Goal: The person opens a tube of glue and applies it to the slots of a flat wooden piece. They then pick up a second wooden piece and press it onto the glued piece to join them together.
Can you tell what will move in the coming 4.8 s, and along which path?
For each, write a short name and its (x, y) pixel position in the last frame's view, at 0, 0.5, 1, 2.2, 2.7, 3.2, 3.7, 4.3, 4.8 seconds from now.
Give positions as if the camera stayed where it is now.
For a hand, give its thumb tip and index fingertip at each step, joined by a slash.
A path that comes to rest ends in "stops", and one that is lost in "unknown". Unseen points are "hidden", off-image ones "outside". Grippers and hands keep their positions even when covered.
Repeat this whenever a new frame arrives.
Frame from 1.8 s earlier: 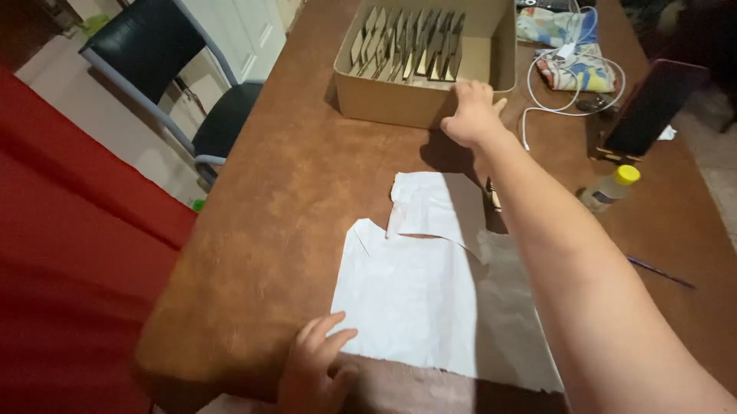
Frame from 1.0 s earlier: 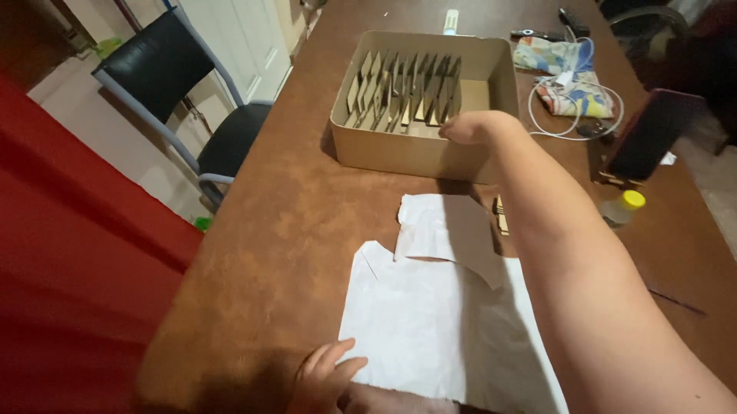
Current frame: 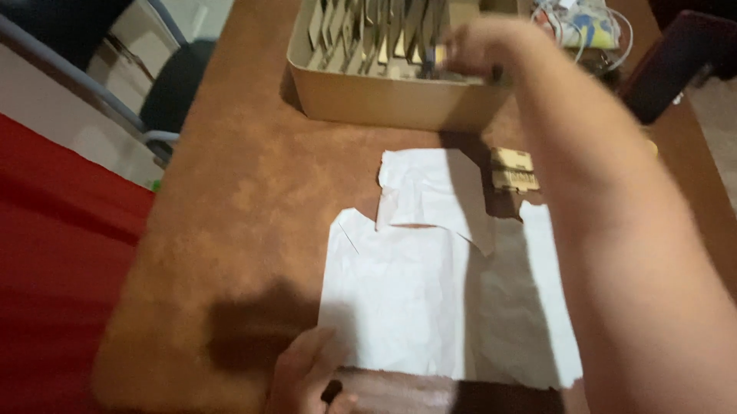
Unipox glue carton: (458, 64) (484, 276) (466, 296) (545, 264) (510, 287) (532, 257) (574, 280) (556, 252) (549, 262)
left hand: (356, 394)/(345, 343) (365, 389)/(356, 350) (387, 375)/(374, 348) (526, 295)/(519, 260) (530, 309)/(524, 275) (469, 227)/(485, 220) (493, 249)/(522, 253) (515, 282)/(520, 250) (502, 283)/(517, 286)
right hand: (442, 68)/(451, 66) (473, 286)/(453, 265) (537, 313)/(532, 266) (496, 264)/(506, 237) (513, 311)/(503, 304) (554, 270)/(556, 222) (577, 266)/(608, 238) (591, 216)/(572, 233) (566, 219)/(539, 224)

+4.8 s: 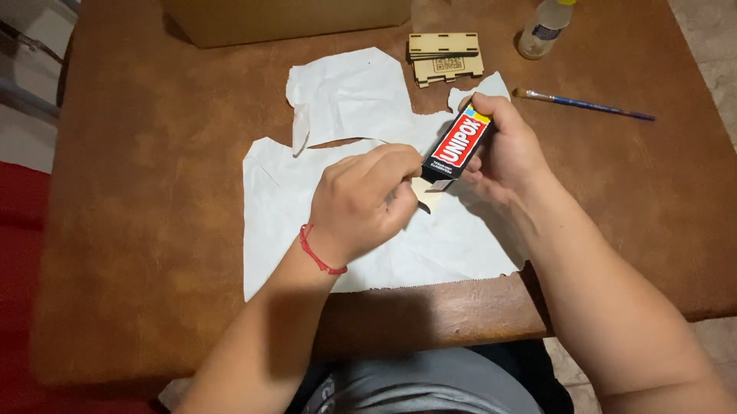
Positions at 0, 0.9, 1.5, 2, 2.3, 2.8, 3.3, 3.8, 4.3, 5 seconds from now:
Unipox glue carton: (458, 143) (507, 144) (517, 124) (552, 103) (503, 164) (512, 174) (591, 136) stops
Unipox glue tube: hidden hidden (438, 168) (424, 141) (419, 137) (412, 134) (460, 124) (660, 68) (659, 65) (627, 65)
wooden plate with QR code: (448, 68) (448, 68) (448, 68) (448, 68) (448, 68) (448, 68) (448, 68) (448, 68) (464, 71) (460, 142)
slotted wooden strip: (443, 44) (443, 44) (443, 44) (443, 44) (443, 44) (443, 44) (443, 44) (443, 44) (452, 49) (441, 117)
left hand: (407, 177)/(421, 175) (444, 183)/(429, 170) (438, 177)/(435, 169) (402, 165)/(396, 156) (413, 163)/(406, 147) (408, 158)/(403, 144) (430, 166)/(431, 142) (448, 85)/(457, 54) (450, 86)/(470, 22) (427, 137)/(447, 121)
right hand: (478, 92)/(455, 108) (553, 116)/(573, 87) (608, 85)/(593, 73) (597, 47)/(589, 40) (490, 124)/(483, 112) (497, 159)/(495, 121) (435, 133)/(419, 128) (639, 57)/(618, 57) (632, 58)/(608, 57) (599, 62)/(578, 63)

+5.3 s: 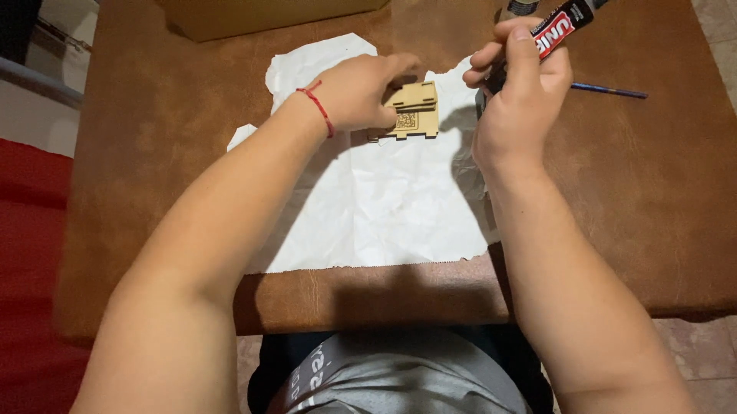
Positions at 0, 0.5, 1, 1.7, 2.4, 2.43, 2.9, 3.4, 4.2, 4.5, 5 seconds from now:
Unipox glue tube: (552, 34) (546, 37) (534, 39) (529, 39) (527, 37) (526, 38) (528, 37) (473, 48) (415, 103) (432, 91) (440, 74)
wooden plate with QR code: (405, 121) (405, 121) (405, 121) (405, 121) (405, 121) (405, 121) (403, 116) (342, 136) (298, 158) (282, 142) (253, 138)
wooden plate with number 4 and QR code: hidden hidden hidden hidden hidden hidden hidden (398, 117) (381, 112) (388, 103) (379, 87)
slotted wooden strip: (408, 94) (341, 75) (345, 69) (339, 57) (323, 106) (323, 106) (293, 108) stops
left hand: (380, 114)/(416, 83) (316, 100)/(344, 48) (322, 87)/(350, 44) (323, 76)/(344, 28) (305, 107)/(325, 91) (315, 111)/(335, 89) (391, 136)/(407, 99) (351, 168)/(351, 93) (295, 183)/(317, 129) (284, 177)/(297, 94) (246, 161)/(269, 80)
right hand: (522, 30)/(504, 35) (514, 35)/(500, 37) (505, 37)/(489, 41) (499, 38)/(484, 42) (498, 39)/(483, 42) (498, 38)/(483, 42) (498, 35)/(485, 42) (445, 60)/(435, 65) (423, 132)/(417, 123) (421, 118)/(414, 87) (416, 108)/(429, 109)

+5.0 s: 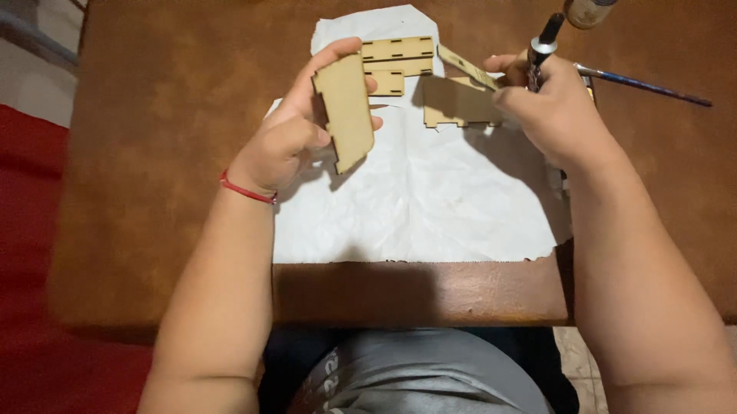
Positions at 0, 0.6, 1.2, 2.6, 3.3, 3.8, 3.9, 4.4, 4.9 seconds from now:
Unipox glue tube: (540, 60) (500, 93) (558, 54) (545, 56) (537, 78) (529, 99) (530, 99) (527, 103) (544, 107)
wooden plate with QR code: (344, 113) (355, 109) (412, 97) (479, 95) (474, 97) stops
wooden plate with number 4 and QR code: (469, 68) (460, 98) (448, 105) (448, 105) (448, 105) (448, 105) (448, 105) hidden hidden
slotted wooden strip: (382, 83) (382, 83) hidden (379, 88) (434, 221) (431, 176) (430, 172) (422, 159) (423, 138)
left hand: (320, 139)/(354, 47) (341, 147)/(365, 61) (401, 136)/(429, 46) (346, 99)/(361, 80) (405, 231)/(409, 212) (406, 164)/(390, 191) (405, 161)/(380, 180) (395, 166)/(405, 162) (370, 153)/(393, 132)
right hand: (501, 95)/(519, 98) (497, 124)/(490, 106) (514, 68)/(545, 73) (526, 85)/(531, 86) (485, 96)/(507, 102) (469, 130)/(510, 130) (472, 144)/(513, 133) (475, 149)/(510, 132) (469, 151)/(515, 135)

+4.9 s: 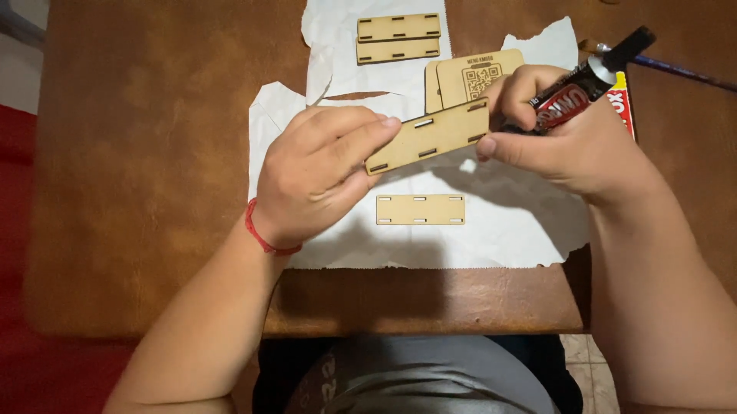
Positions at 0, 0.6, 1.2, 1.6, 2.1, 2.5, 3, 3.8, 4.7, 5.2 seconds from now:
Unipox glue tube: (570, 97) (536, 105) (517, 103) (516, 102) (524, 113) (503, 131) (498, 139) (482, 156) (487, 120) (475, 140)
slotted wooden strip: (427, 137) (418, 151) (403, 167) stops
slotted wooden strip: (420, 209) (420, 209) (420, 209) (427, 186) (430, 181) (414, 183) (413, 182) (415, 197) (407, 159) (394, 191)
left hand: (365, 149)/(391, 128) (394, 142)/(377, 168) (403, 201)/(394, 180) (398, 188)/(373, 207) (396, 186)/(418, 156) (422, 194)/(413, 166) (389, 185)/(403, 157) (384, 202)/(385, 203) unknown
right hand: (478, 148)/(534, 129) (477, 139)/(527, 139) (483, 130)/(500, 135) (479, 127)/(501, 133) (466, 164)/(500, 150) (440, 173)/(474, 164) (430, 174)/(469, 171) (425, 186)/(463, 194) (438, 151)/(460, 151) (427, 183)/(451, 180)

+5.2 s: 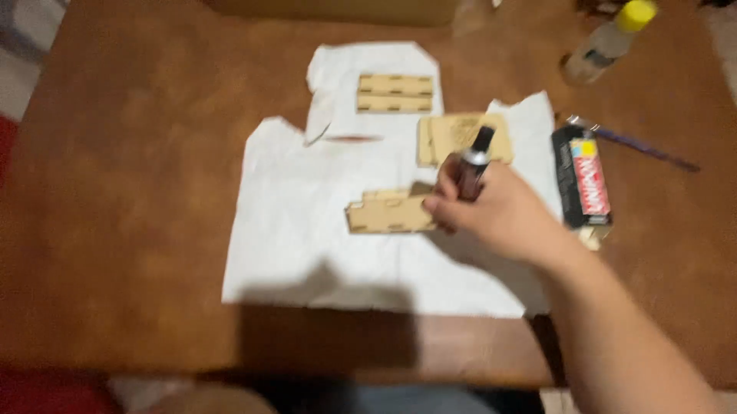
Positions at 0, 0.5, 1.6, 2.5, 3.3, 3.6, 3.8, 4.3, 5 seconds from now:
Unipox glue tube: (472, 173) (466, 170) (474, 247) (569, 191) (506, 235) (485, 235) (478, 234) (469, 245) (496, 243)
slotted wooden strip: (394, 215) (410, 217) (409, 238) (407, 236) (420, 229) (410, 235) (407, 233) (414, 246) (414, 246)
right hand: (425, 210)/(448, 208) (444, 197)/(484, 207) (468, 227)/(482, 269) (558, 199)/(546, 185) (469, 246)/(490, 243) (460, 244)/(474, 240) (460, 244)/(468, 239) (456, 255)/(473, 263) (465, 218)/(439, 200)

